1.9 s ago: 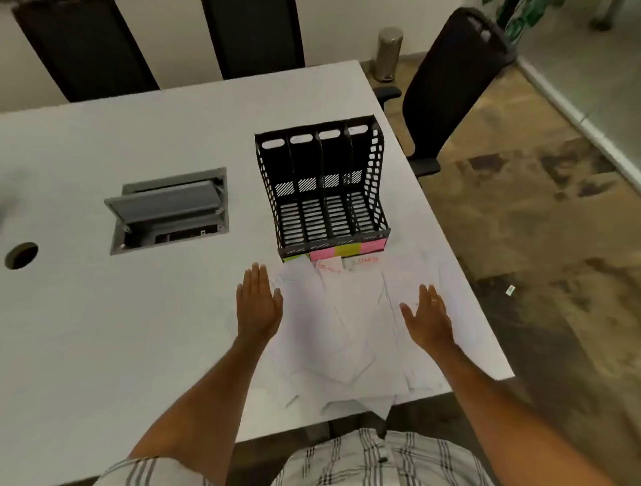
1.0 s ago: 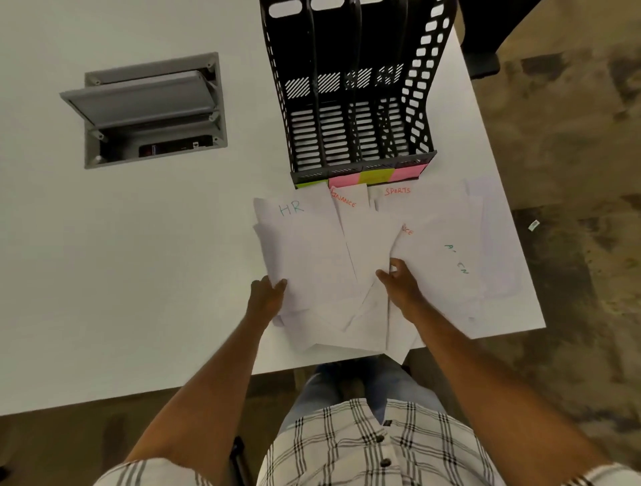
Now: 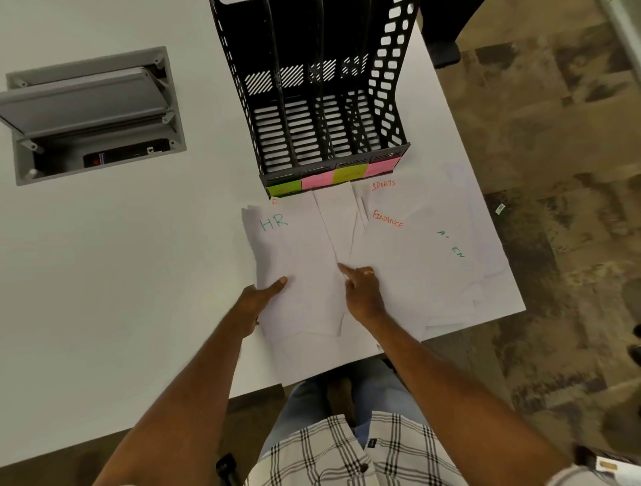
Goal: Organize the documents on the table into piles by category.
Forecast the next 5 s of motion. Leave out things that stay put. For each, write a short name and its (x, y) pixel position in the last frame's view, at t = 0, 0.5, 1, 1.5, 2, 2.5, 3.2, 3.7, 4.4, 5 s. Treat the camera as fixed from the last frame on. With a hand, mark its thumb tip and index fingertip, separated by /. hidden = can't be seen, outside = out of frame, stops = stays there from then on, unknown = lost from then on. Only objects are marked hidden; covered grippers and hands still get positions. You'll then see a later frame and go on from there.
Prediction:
white sheet marked FINANCE: (406, 281) (400, 279) (378, 262) (311, 272) (308, 268) (306, 268) hidden hidden hidden hidden
white sheet marked ADMIN: (426, 269) (426, 269) (426, 269) (426, 269) (411, 277) (405, 262) (330, 281) (333, 280) (337, 276) hidden
white sheet marked SPORTS: (421, 235) (421, 235) (421, 235) (421, 235) (421, 235) (421, 235) (421, 235) (417, 241) (393, 205) (317, 277)
left hand: (284, 277)/(279, 283) (271, 285)/(263, 281) (273, 284)/(266, 281) (243, 262)/(265, 265) (271, 283)/(262, 280) (268, 280)/(259, 278) (248, 261)/(262, 263) (271, 285)/(263, 284) (281, 281)/(273, 277) (278, 271)/(275, 271)
right hand: (354, 278)/(346, 264) (414, 274)/(455, 274) (389, 249)/(399, 235) (339, 249)/(350, 234) (440, 272)/(468, 269) (409, 264)/(421, 253) (337, 258)/(345, 244) (449, 239)/(486, 242) (407, 229)/(422, 236) (373, 269)/(376, 249)

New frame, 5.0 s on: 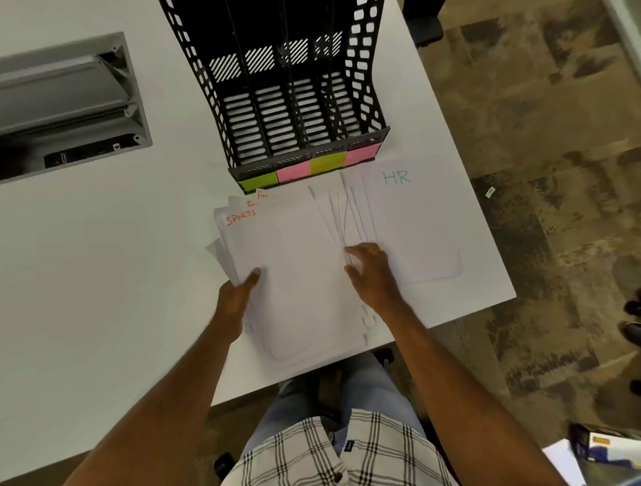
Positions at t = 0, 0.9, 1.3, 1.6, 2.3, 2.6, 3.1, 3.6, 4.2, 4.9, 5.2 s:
stack of labelled papers: (295, 279) (289, 285) (298, 272) (302, 277) (313, 265) (320, 246) (336, 180) (332, 254) (323, 262) (300, 307) (307, 184)
pale lilac sheet marked HR: (409, 222) (319, 208) (308, 262) (307, 274) (318, 273) (320, 257) (331, 218) (324, 332) (316, 339) (301, 326) (302, 244)
white sheet marked SPORTS: (295, 276) (284, 282) (244, 258) hidden hidden hidden hidden hidden hidden hidden hidden
left hand: (255, 270)/(253, 270) (259, 274)/(254, 271) (243, 257)/(258, 262) (264, 269)/(262, 267) (282, 276)/(276, 268) (285, 260)/(282, 248) (279, 226)/(257, 190) (284, 254)/(291, 244) (280, 243)/(285, 250) (276, 298)/(265, 292) (274, 226)/(252, 205)
right hand: (356, 263)/(359, 242) (318, 259)/(323, 253) (340, 275)/(353, 249) (364, 255)/(395, 240) (340, 268)/(347, 256) (348, 252)/(349, 234) (381, 226)/(390, 225) (360, 260)/(363, 243) (353, 260)/(359, 245) (314, 310)/(321, 287) (347, 241)/(355, 239)

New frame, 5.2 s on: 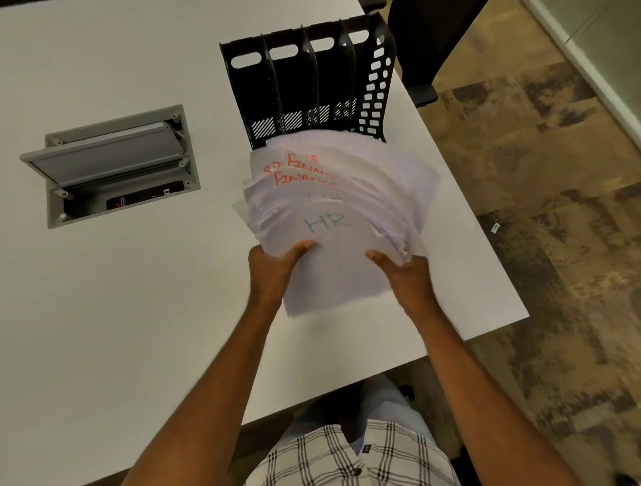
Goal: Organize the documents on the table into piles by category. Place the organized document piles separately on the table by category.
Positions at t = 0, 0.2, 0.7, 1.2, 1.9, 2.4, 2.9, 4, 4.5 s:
stack of labelled papers: (339, 210) (366, 252) (344, 237) (339, 323) (331, 331) (322, 325) (325, 309) (274, 319) (260, 323)
pale lilac sheet marked HR: (335, 259) (336, 272) (338, 302) (339, 326) (348, 324) (428, 270) (436, 262) stops
white sheet marked SPORTS: hidden hidden hidden hidden (300, 327) (325, 323) (326, 308) (351, 281) (354, 285)
white sheet marked SPORTS: hidden hidden hidden hidden hidden hidden hidden (274, 319) (259, 324)
right hand: (372, 258)/(378, 257) (389, 283)/(391, 284) (381, 263)/(389, 265) (369, 320)/(375, 312) (389, 321)/(384, 337) (456, 281)/(472, 261) (407, 282)/(414, 267) (386, 296)/(392, 270) (373, 305)/(374, 286)

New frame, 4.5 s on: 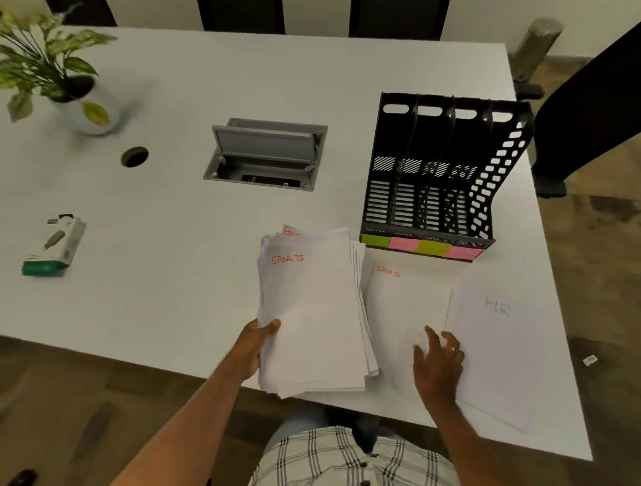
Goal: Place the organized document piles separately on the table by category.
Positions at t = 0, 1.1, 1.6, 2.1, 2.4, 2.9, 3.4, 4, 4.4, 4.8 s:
stack of labelled papers: (314, 313) (269, 298) (271, 297) (270, 298) (274, 299) (285, 305) (299, 306) (281, 306) stops
white sheet marked SPORTS: (406, 326) (383, 323) (383, 323) (383, 323) (383, 323) hidden hidden hidden hidden hidden
white sheet marked SPORTS: (312, 313) (271, 299) (274, 295) (312, 297) (351, 320) (401, 308) (411, 315) (410, 314) (410, 314) hidden
white sheet marked SPORTS: hidden hidden hidden (260, 296) (277, 301) (286, 305) (299, 306) (282, 305) (288, 306) (387, 296)
left hand: (280, 320)/(277, 318) (243, 296)/(249, 298) (244, 299)/(249, 303) (247, 300)/(250, 301) (246, 304)/(248, 301) (258, 309)/(260, 305) (269, 313)/(270, 308) (254, 307)/(253, 307) (253, 320)/(254, 318) (249, 316)/(252, 316)
right hand: (416, 350)/(425, 334) (313, 314)/(317, 303) (301, 312)/(316, 301) (354, 309)/(356, 306) (381, 337)/(402, 322) (406, 335)/(434, 325) (419, 344)/(445, 332) (305, 320)/(321, 314) (331, 315)/(327, 320) (427, 324)/(432, 315)

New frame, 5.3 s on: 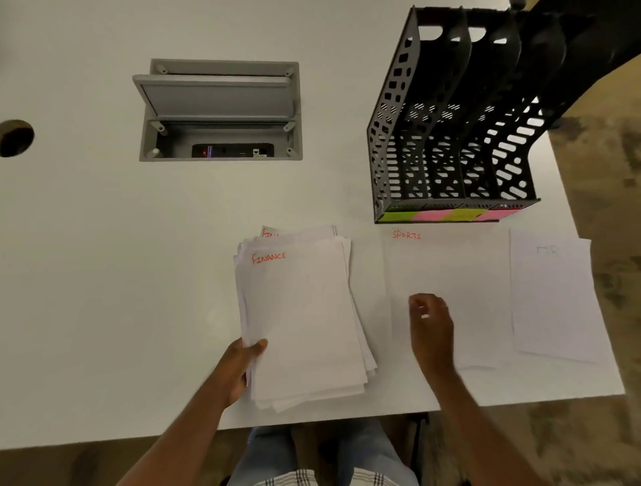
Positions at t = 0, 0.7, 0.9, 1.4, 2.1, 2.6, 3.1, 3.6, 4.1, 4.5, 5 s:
stack of labelled papers: (302, 319) (289, 323) (287, 324) (247, 303) (247, 304) (267, 311) (264, 304) (249, 306) (222, 307) (207, 314) (197, 317)
white sheet marked FINANCE: (303, 319) (294, 319) (293, 318) (347, 294) (352, 301) stops
white sheet marked ADMIN: hidden hidden hidden (248, 301) (248, 302) (270, 309) (268, 301) (253, 303) (236, 286) (302, 255) (294, 277)
left hand: (267, 342)/(265, 337) (251, 337)/(254, 336) (249, 336)/(250, 335) (205, 322)/(211, 320) (205, 317)/(214, 315) (234, 322)/(241, 320) (225, 321)/(233, 317) (207, 326)/(218, 322) (187, 325)/(198, 320) (169, 329)/(183, 319) (156, 333)/(160, 326)
right hand: (404, 304)/(404, 302) (344, 318)/(344, 308) (331, 320)/(338, 314) (377, 306)/(388, 297) (358, 300)/(368, 291) (313, 318)/(328, 293) (333, 304)/(329, 306) (288, 308)/(298, 303) (284, 291)/(288, 279) (338, 277)/(334, 284) (331, 288)/(328, 298)

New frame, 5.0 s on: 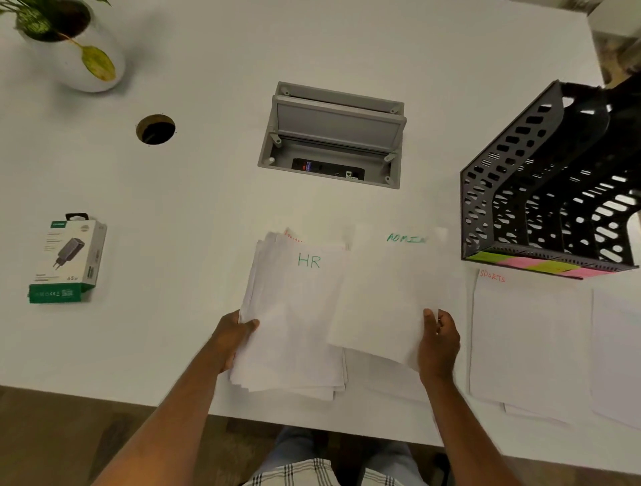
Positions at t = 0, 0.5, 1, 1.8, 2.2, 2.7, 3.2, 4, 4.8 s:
stack of labelled papers: (292, 316) (278, 279) (299, 293) (298, 297) (302, 299) (300, 294) (299, 292) (327, 297) (495, 342)
white sheet marked FINANCE: (401, 371) (401, 371) (401, 371) (401, 371) (434, 328) (426, 323) stops
white sheet marked ADMIN: (391, 296) (367, 309) (373, 316) (360, 308) (364, 306) (359, 305) (357, 304) hidden (280, 295)
white sheet marked HR: (295, 316) (278, 275) (300, 288) (299, 293) (303, 294) (301, 289) (300, 287) (336, 295) (528, 334)
left hand: (259, 322)/(257, 317) (250, 309)/(255, 300) (267, 319)/(273, 311) (267, 324)/(274, 315) (272, 325)/(278, 317) (271, 320)/(277, 312) (268, 320)/(273, 311) (291, 305)/(295, 299) (456, 333)/(459, 327)
right hand: (430, 313)/(425, 322) (405, 325)/(403, 328) (395, 352)/(416, 330) (353, 348)/(370, 318) (367, 359)/(394, 328) (340, 360)/(350, 327) (340, 358)/(350, 325) (368, 310)/(383, 302) (596, 376)/(592, 366)

